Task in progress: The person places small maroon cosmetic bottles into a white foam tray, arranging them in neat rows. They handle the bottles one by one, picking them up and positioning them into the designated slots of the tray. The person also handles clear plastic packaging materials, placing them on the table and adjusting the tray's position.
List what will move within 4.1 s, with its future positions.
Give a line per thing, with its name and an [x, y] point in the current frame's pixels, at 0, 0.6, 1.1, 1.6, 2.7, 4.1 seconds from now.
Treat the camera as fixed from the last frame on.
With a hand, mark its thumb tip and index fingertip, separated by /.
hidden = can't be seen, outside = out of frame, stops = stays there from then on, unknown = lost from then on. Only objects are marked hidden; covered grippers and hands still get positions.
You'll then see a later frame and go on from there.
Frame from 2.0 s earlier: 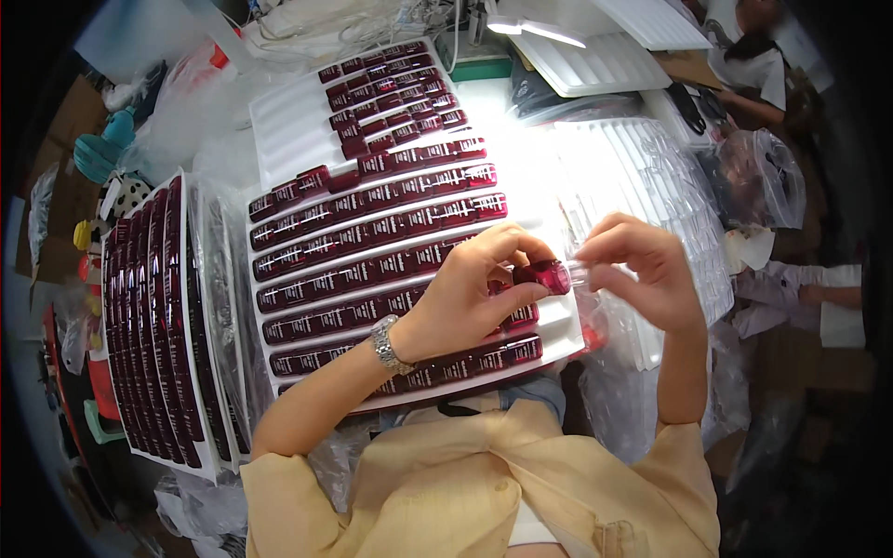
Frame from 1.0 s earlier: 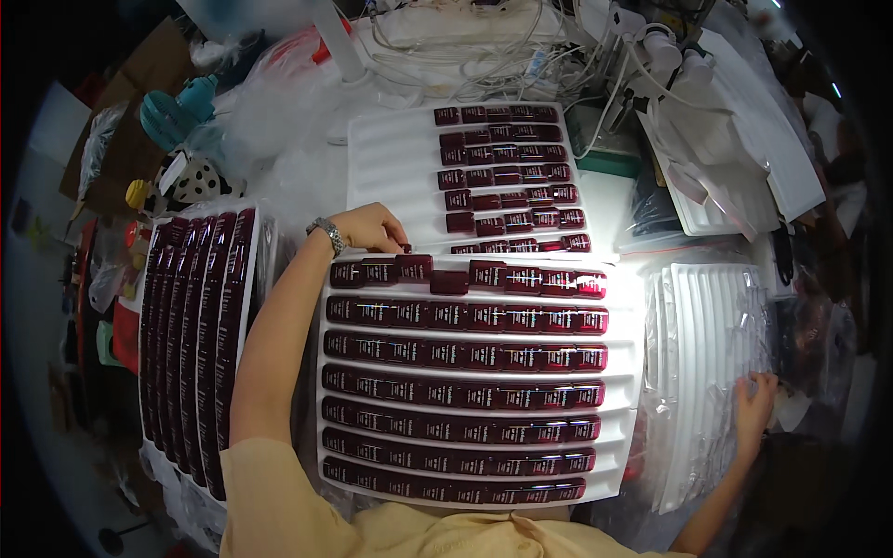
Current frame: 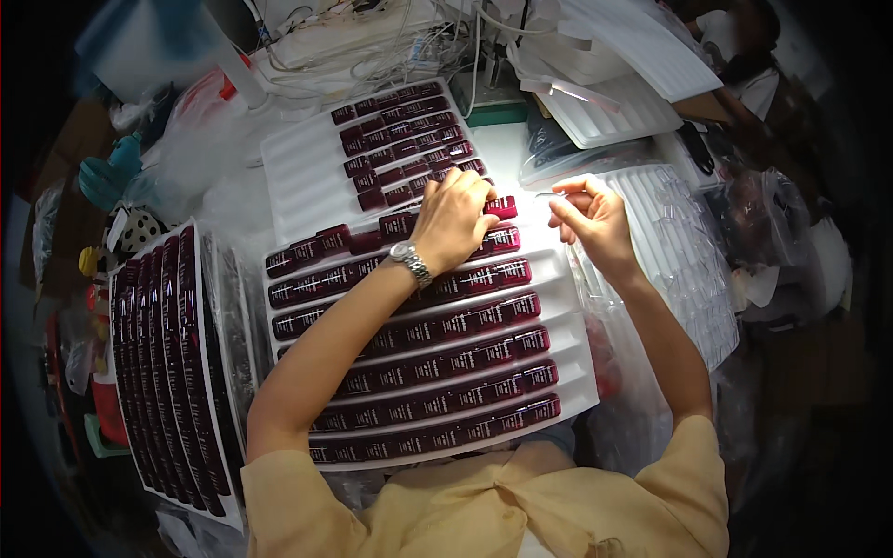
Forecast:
maroon cosmetic bottle: [501, 208] [510, 208] [519, 213] [490, 200] [520, 208] [520, 208]
maroon cosmetic bottle: [504, 240] [504, 240] [504, 240] [504, 240] [532, 237] [533, 238]
clear plastic cap: [548, 198] [581, 198] [607, 199] [511, 196] hidden hidden
left hand: [494, 221]/[490, 201] [498, 221]/[490, 197] [509, 233]/[511, 202] [480, 215]/[483, 188] [524, 250]/[518, 224] [501, 238]/[495, 209]
right hand: [550, 204]/[554, 191] [662, 183]/[666, 170] [610, 194]/[606, 185] [517, 190]/[527, 176] [654, 221]/[655, 190] [656, 221]/[666, 216]

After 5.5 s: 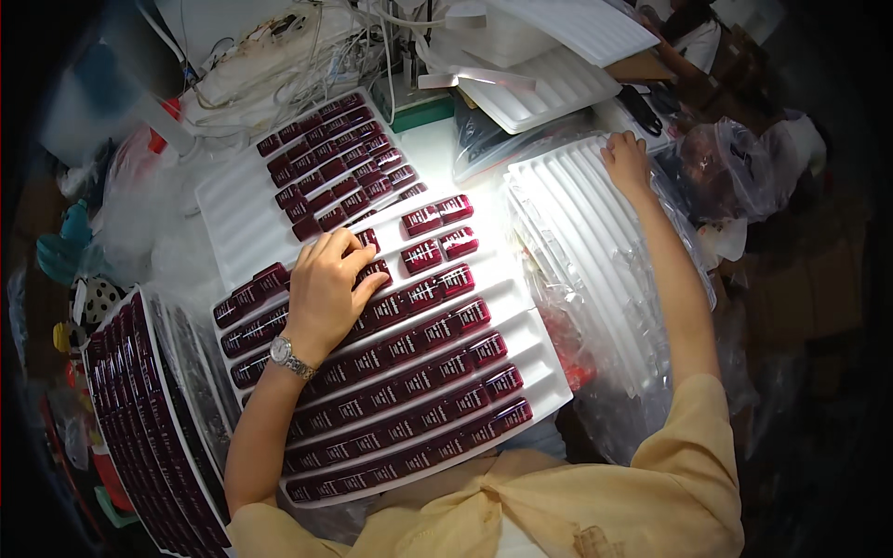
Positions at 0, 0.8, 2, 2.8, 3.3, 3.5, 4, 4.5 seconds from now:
maroon cosmetic bottle: [364, 241] [364, 241] [369, 226] [392, 232] stops
maroon cosmetic bottle: [374, 275] [376, 283] hidden [395, 269] [373, 259] [385, 255] [397, 268] [397, 268]
clear plastic cap: hidden hidden hidden hidden [505, 161] [384, 240] hidden hidden
left hand: [379, 279]/[371, 253] [381, 292]/[375, 264] [384, 238]/[367, 214] [400, 238]/[388, 205] [398, 271]/[373, 232] [420, 264]/[385, 223] [362, 253]/[351, 219] [349, 295]/[340, 271]
right hand: [603, 152]/[610, 143] [609, 107]/[612, 118] [381, 218]/[393, 203] [620, 165]/[627, 156] [513, 165]/[501, 138] [404, 256]/[391, 232] [605, 150]/[612, 139] [591, 142]/[606, 128]

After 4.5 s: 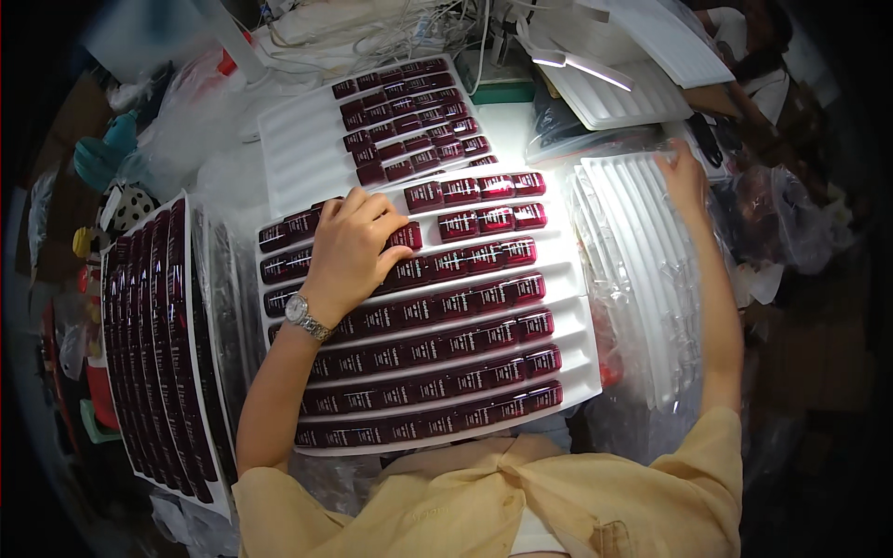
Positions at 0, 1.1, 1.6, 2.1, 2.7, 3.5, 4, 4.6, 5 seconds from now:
maroon cosmetic bottle: [403, 239] [431, 230] stops
maroon cosmetic bottle: hidden hidden [418, 264] [388, 236] stops
maroon cosmetic bottle: [359, 215] [359, 215] [359, 215] [359, 213] [388, 204] stops
maroon cosmetic bottle: [326, 215] [326, 215] [326, 215] hidden hidden [423, 243] [345, 217] stops
maroon cosmetic bottle: hidden hidden hidden hidden hidden hidden [331, 257] [406, 281] [422, 238]
clear plastic cap: hidden hidden hidden hidden hidden hidden hidden [408, 278] [486, 337]
left hand: [405, 246]/[401, 220] [428, 245]/[423, 207] [428, 282]/[426, 245] [361, 220]/[353, 191] [385, 214]/[379, 191] [430, 260]/[432, 217] [345, 229]/[339, 200] [403, 299]/[403, 255] [422, 248]/[419, 229]
right hand: [653, 156]/[669, 145] [543, 136]/[528, 144] [398, 287]/[407, 205] [625, 171]/[620, 165] [657, 171]/[673, 153] [449, 217]/[455, 206] [667, 171]/[671, 166] [417, 240]/[403, 258] [480, 212]/[476, 213]

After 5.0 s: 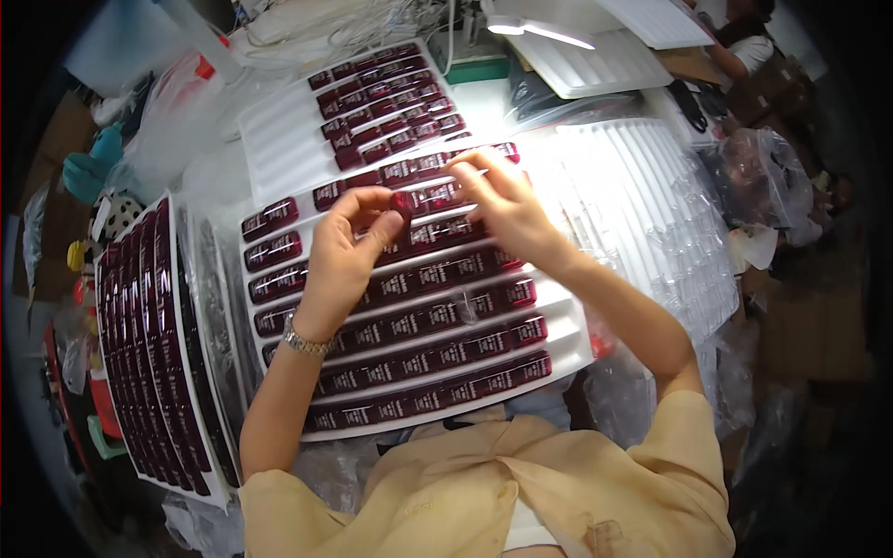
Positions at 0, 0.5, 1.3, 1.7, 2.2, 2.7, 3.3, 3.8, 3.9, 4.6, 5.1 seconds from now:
maroon cosmetic bottle: [395, 212] [412, 281] [318, 231] [330, 231] stops
maroon cosmetic bottle: [282, 212] [282, 212] [279, 214] [278, 216] [348, 217] [326, 199] [299, 207] [297, 210] [303, 212] hidden hidden
maroon cosmetic bottle: [286, 247] [286, 247] [286, 247] [286, 247] [286, 247] [286, 247] [286, 247] [286, 247] [286, 247] [294, 224] [290, 237]
clear plastic cap: [466, 307] [496, 296] hidden hidden hidden hidden hidden hidden hidden hidden hidden
clear plastic cap: hidden hidden hidden hidden [372, 174] [342, 187] [322, 197] [317, 200] hidden hidden hidden
left hand: [394, 221]/[392, 204] [420, 299]/[410, 259] [324, 241]/[313, 219] [286, 225]/[279, 198] [346, 237]/[336, 206] [322, 224]/[308, 207] [300, 216]/[293, 198] [293, 219]/[290, 200] [288, 225]/[286, 202] [298, 248]/[289, 224] [313, 203]/[284, 203]
right hand: [449, 181]/[447, 184] [486, 304]/[503, 297] [669, 185]/[672, 171] [664, 177]/[662, 164] [371, 177]/[382, 167] [350, 205]/[361, 186] [330, 211]/[317, 189] [322, 187]/[325, 162] [363, 191]/[373, 165] [338, 247]/[311, 216] [722, 186]/[712, 179]

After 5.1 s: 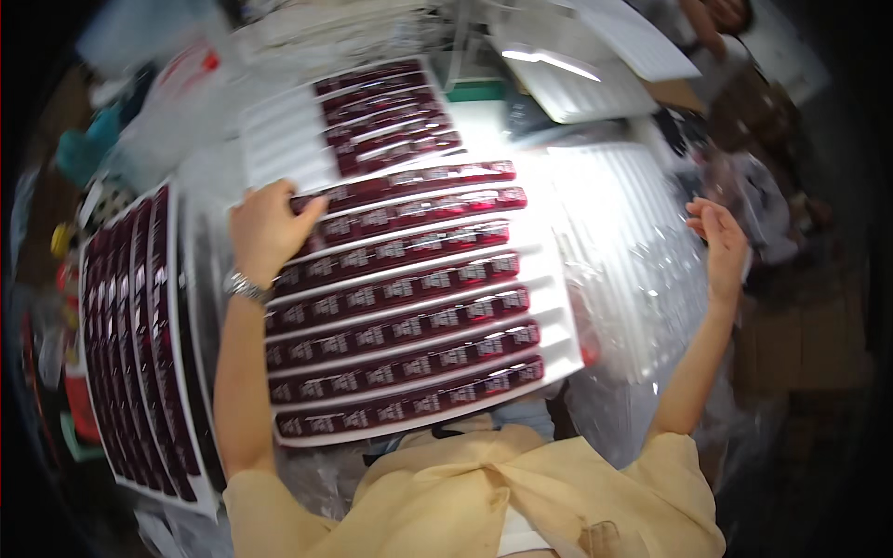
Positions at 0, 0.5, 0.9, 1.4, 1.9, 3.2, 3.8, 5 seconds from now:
maroon cosmetic bottle: hidden [253, 210] [332, 187] [384, 247] [247, 207] [275, 215] stops
maroon cosmetic bottle: [263, 251] [263, 251] [263, 251] [263, 251] [263, 251] [276, 247] [364, 296] [320, 232]
clear plastic cap: hidden [649, 255] [582, 197] [411, 215] hidden hidden hidden hidden
clear plastic cap: hidden hidden hidden hidden hidden [600, 196] [371, 274] hidden
left hand: [322, 201]/[291, 198] [263, 216]/[261, 191] [324, 195]/[320, 175] [387, 274]/[381, 228] [251, 221]/[248, 198] [283, 251]/[275, 230] [374, 308]/[357, 272] [361, 232]/[360, 203]
right hand: [706, 211]/[696, 205] [642, 262]/[649, 249] [593, 201]/[587, 184] [418, 215]/[425, 196] [584, 179]/[569, 158] [601, 207]/[597, 176] [373, 303]/[358, 242] [653, 247]/[661, 240]

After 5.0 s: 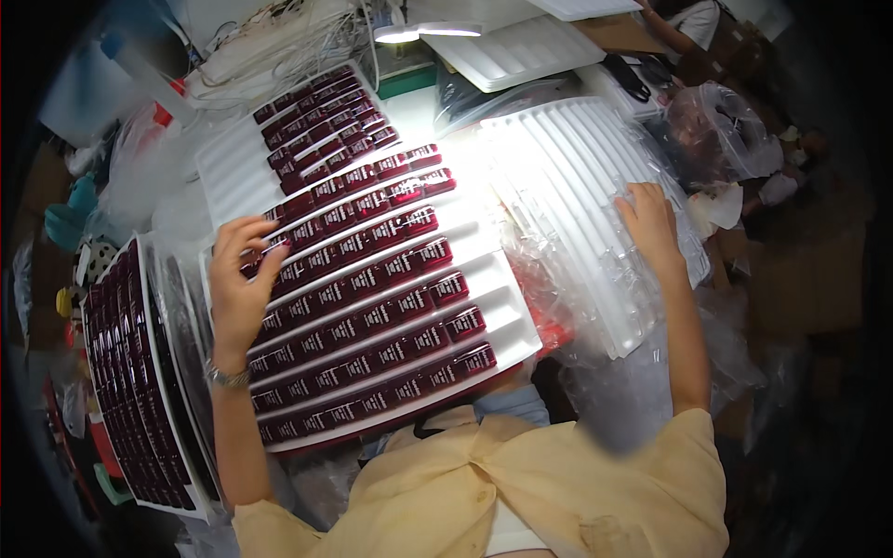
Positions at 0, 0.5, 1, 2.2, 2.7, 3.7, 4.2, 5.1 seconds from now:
maroon cosmetic bottle: [255, 257] [228, 277] stops
maroon cosmetic bottle: [420, 220] [452, 244] [444, 213] stops
maroon cosmetic bottle: [388, 234] hidden hidden [387, 232] [414, 209] [406, 227] stops
maroon cosmetic bottle: [403, 268] [403, 268] [403, 268] [403, 268] [403, 268] [403, 268] [431, 263] [428, 256]
clear plastic cap: hidden hidden hidden hidden hidden [453, 152] [451, 244] [454, 248]
left hand: [287, 249]/[281, 223] [444, 259]/[446, 225] [447, 232]/[437, 204] [395, 246]/[386, 220] [417, 231]/[405, 199] [410, 238]/[398, 214] [420, 289]/[411, 257] [411, 260]/[396, 229]
right hand: [621, 199]/[631, 190] [522, 231]/[524, 257] [617, 222]/[612, 196] [492, 208]/[484, 200] [429, 174]/[426, 164] [452, 157]/[445, 151] [455, 252]/[456, 231] unknown

